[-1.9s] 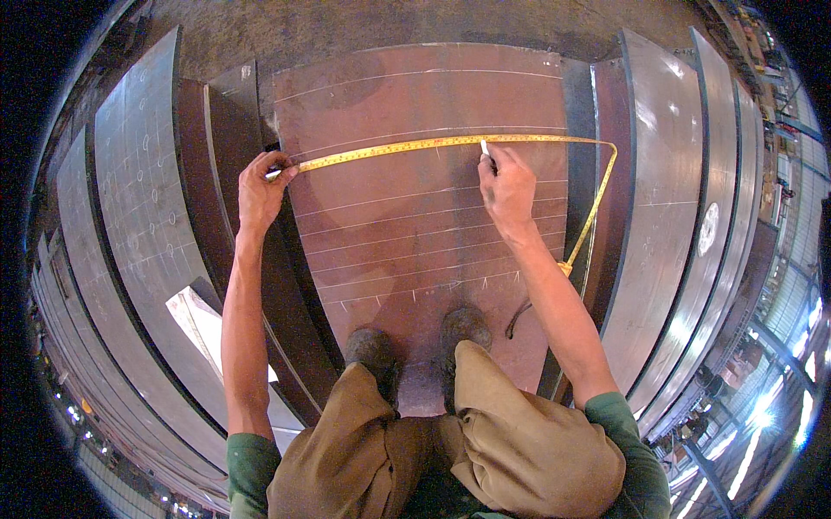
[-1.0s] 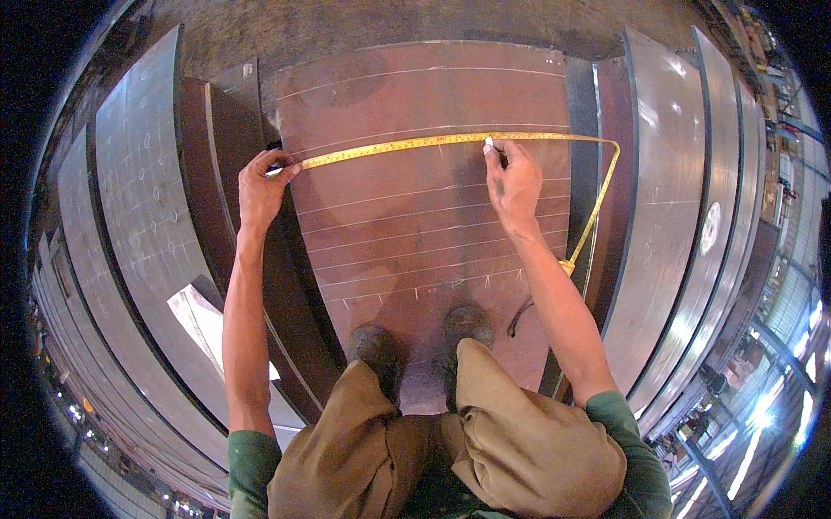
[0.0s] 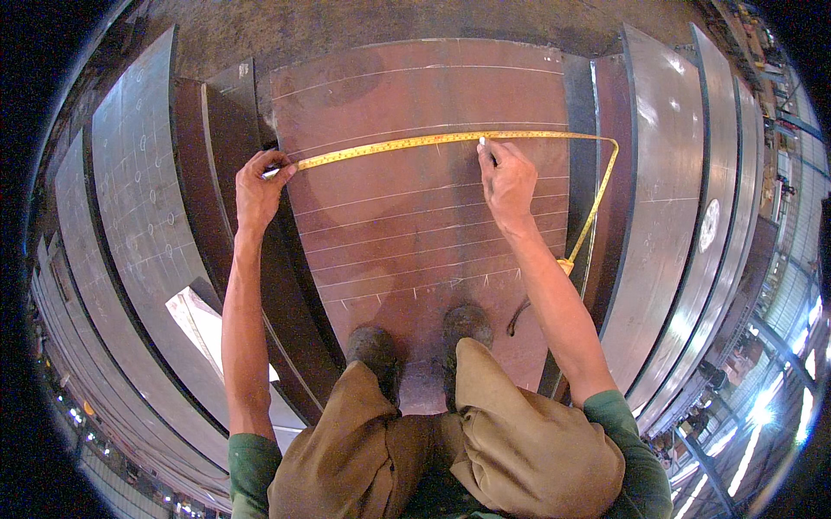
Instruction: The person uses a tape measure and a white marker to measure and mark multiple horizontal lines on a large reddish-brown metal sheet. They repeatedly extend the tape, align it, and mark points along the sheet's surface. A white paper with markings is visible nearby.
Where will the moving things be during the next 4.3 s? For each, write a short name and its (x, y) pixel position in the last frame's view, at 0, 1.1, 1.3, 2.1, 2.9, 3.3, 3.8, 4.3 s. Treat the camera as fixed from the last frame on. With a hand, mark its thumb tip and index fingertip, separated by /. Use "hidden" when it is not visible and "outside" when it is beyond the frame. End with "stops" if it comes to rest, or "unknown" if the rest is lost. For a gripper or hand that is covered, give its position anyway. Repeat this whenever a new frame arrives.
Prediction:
white chalk marker stick: (483, 145) (538, 155) (535, 147) (560, 137) (582, 140) stops
right hand: (481, 147)/(486, 146) (537, 158)/(542, 153) (536, 151)/(539, 145) (559, 139)/(565, 132) (577, 137)/(580, 130) stops

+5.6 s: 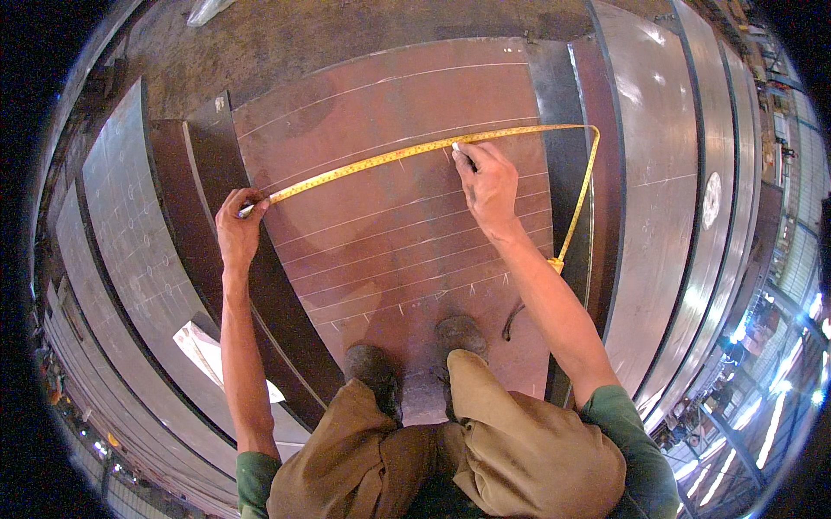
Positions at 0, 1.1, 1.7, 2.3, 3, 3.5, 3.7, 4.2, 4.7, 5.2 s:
white chalk marker stick: (457, 149) (474, 147) (451, 151) (458, 151) (469, 177) (471, 177) (471, 177) (476, 178) stops
right hand: (457, 156)/(461, 146) (473, 155)/(478, 149) (454, 158)/(455, 150) (457, 158)/(459, 149) (465, 155)/(468, 149) (468, 155)/(474, 149) (471, 153)/(476, 149) (474, 152)/(481, 148) (476, 149)/(482, 147) (480, 149)/(486, 147)

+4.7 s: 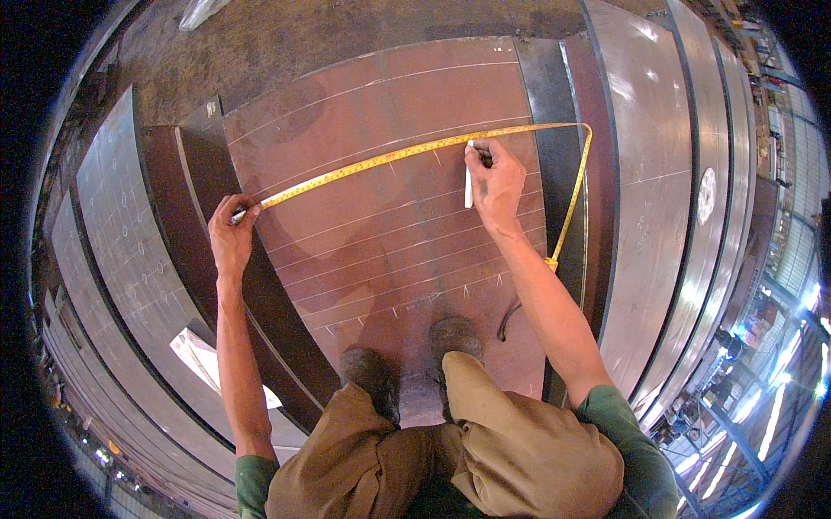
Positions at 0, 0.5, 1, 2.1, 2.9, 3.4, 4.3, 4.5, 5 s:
white chalk marker stick: (469, 176) (472, 177) (478, 145) hidden (522, 146) (519, 139) (555, 130) (555, 130) (545, 130)
right hand: (468, 150)/(474, 148) (472, 149)/(478, 147) (479, 147)/(485, 143) (491, 174)/(496, 177) (523, 146)/(528, 145) (520, 142)/(526, 137) (549, 126)/(549, 120) (549, 126)/(549, 121) (538, 127)/(538, 122)

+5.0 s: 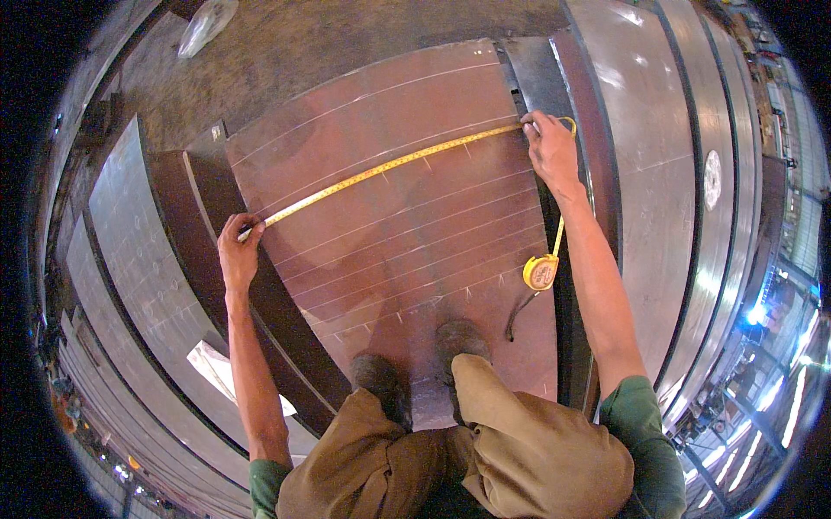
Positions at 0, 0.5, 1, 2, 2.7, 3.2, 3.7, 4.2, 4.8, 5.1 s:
white chalk marker stick: (535, 127) (535, 127) (534, 126) (533, 128) (533, 130) (530, 132) (531, 131) (533, 130) (520, 147) (507, 138)
right hand: (528, 126)/(527, 121) (525, 126)/(526, 121) (524, 125)/(526, 120) (522, 127)/(527, 124) (522, 129)/(524, 122) (519, 131)/(519, 124) (518, 131)/(519, 126) (522, 130)/(529, 117) (519, 144)/(521, 134) (508, 140)/(510, 138)

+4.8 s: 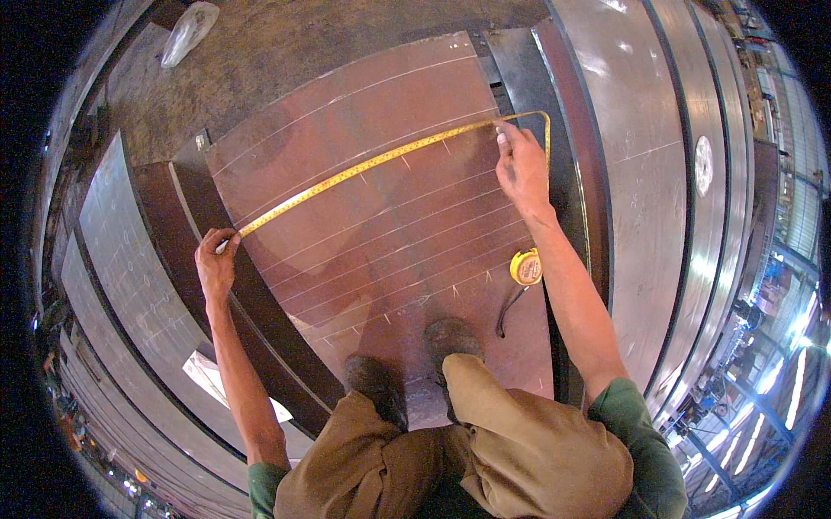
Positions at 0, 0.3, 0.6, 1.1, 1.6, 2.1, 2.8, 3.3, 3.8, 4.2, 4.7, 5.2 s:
yellow tape measure: (383, 157) (381, 158) (381, 158) (381, 158) (381, 158) (381, 158) (382, 158) (381, 158) (386, 156) (370, 162) stops
white chalk marker stick: (501, 140) (487, 132) (486, 132) (485, 130) (485, 131) (484, 131) (484, 130) (483, 130) (512, 173) (516, 112) hidden hidden
right hand: (500, 137)/(501, 126) (489, 134)/(491, 131) (487, 133)/(490, 131) (485, 133)/(488, 131) (485, 134)/(488, 132) (486, 132)/(488, 128) (485, 133)/(489, 130) (484, 133)/(486, 130) (520, 167)/(525, 159) (518, 120)/(517, 106) (521, 112)/(520, 106) (533, 115)/(532, 107)

